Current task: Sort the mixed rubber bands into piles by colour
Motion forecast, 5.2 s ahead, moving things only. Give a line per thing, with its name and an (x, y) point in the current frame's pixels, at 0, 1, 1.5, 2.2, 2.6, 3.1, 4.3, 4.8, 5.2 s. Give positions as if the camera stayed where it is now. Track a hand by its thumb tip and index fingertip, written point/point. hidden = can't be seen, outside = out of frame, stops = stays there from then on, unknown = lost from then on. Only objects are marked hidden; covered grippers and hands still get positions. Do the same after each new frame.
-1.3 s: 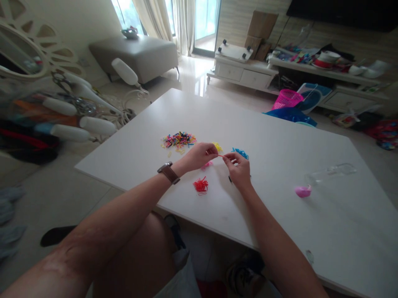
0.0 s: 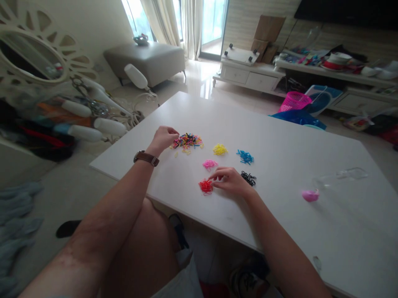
left hand: (180, 138)/(180, 138) (187, 154)/(187, 153) (211, 169)/(210, 169) (208, 161)/(211, 162) (210, 162)/(210, 163) (217, 165)/(216, 166) (214, 165)/(212, 167) (212, 161)/(207, 162) (211, 162)/(209, 163)
right hand: (212, 183)/(209, 182) (212, 179)/(212, 177) (217, 168)/(215, 163) (219, 167)/(219, 167) (220, 166)/(220, 167) (220, 165)/(221, 166) (220, 165)/(220, 167) (227, 162)/(228, 165) (222, 163)/(223, 164)

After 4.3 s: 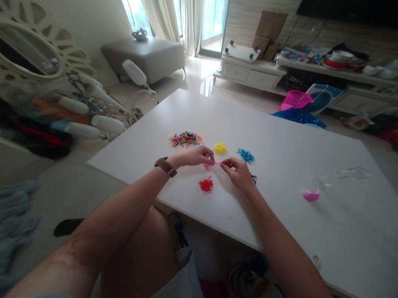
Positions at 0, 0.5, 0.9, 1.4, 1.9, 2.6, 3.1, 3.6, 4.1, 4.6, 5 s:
yellow rubber band: hidden hidden hidden hidden hidden hidden hidden (221, 160) (220, 157) (220, 155) (219, 146)
left hand: (214, 164)/(211, 166) (212, 160)/(207, 161) (211, 161)/(209, 162) (211, 166)/(211, 166) (214, 147)/(214, 152) (218, 163)/(222, 158) (219, 166)/(224, 162) (216, 161)/(216, 162) (210, 156)/(210, 158) (214, 156)/(214, 158) (217, 145)/(217, 144)
right hand: (220, 164)/(220, 166) (227, 160)/(228, 164) (223, 162)/(223, 163) (218, 166)/(216, 160) (214, 173)/(212, 173) (220, 163)/(219, 161) (220, 164)/(218, 164) (224, 161)/(223, 164) (229, 159)/(228, 163) (226, 159)/(225, 160) (226, 160)/(226, 157)

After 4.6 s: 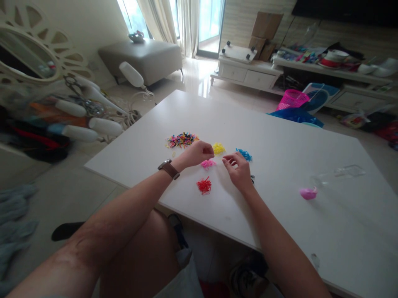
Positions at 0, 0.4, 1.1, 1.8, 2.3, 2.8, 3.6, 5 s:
yellow rubber band: (218, 156) (217, 147) hidden hidden hidden hidden hidden hidden
yellow rubber band: hidden hidden hidden hidden hidden (206, 152) (216, 157) (220, 158)
left hand: (212, 157)/(212, 158) (215, 146)/(215, 145) (211, 146)/(214, 147) (185, 146)/(186, 145) (186, 148)/(185, 148) (209, 149)/(207, 149) (205, 156)/(208, 153) (221, 157)/(217, 158)

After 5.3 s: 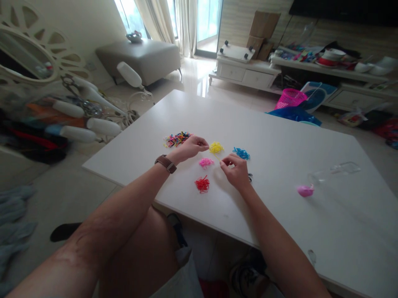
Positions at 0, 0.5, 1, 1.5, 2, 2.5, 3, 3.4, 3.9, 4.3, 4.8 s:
left hand: (213, 149)/(209, 151) (214, 149)/(210, 150) (211, 143)/(211, 145) (213, 142)/(211, 143) (219, 141)/(223, 152) (224, 153)/(225, 157) (221, 159)/(220, 161) (217, 159)/(218, 161) (218, 158)/(219, 160) (214, 157)/(217, 159) (213, 164)/(215, 165)
right hand: (223, 162)/(223, 168) (224, 161)/(225, 166) (226, 158)/(226, 162) (225, 159)/(225, 163) (223, 159)/(222, 155) (219, 161)/(218, 162) (223, 158)/(222, 159) (224, 159)/(222, 161) (223, 158)/(223, 161) (224, 158)/(222, 162) (222, 160)/(221, 164)

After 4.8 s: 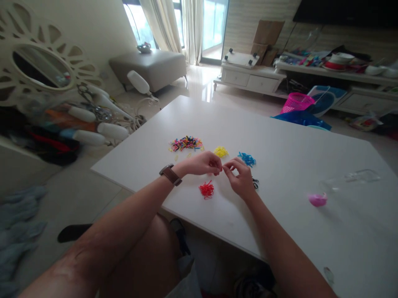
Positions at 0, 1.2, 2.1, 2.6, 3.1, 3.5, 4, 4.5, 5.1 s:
orange-red rubber band: (223, 167) (198, 197) stops
left hand: (217, 169)/(219, 169) (180, 148)/(177, 150) (172, 143)/(172, 142) (172, 143)/(172, 141) (176, 142)/(176, 142) (174, 144)/(174, 143) (176, 143)/(176, 144) (175, 144)/(176, 141) (172, 157)/(176, 155)
right hand: (226, 164)/(225, 169) (213, 181)/(211, 178) (215, 177)/(214, 179) stops

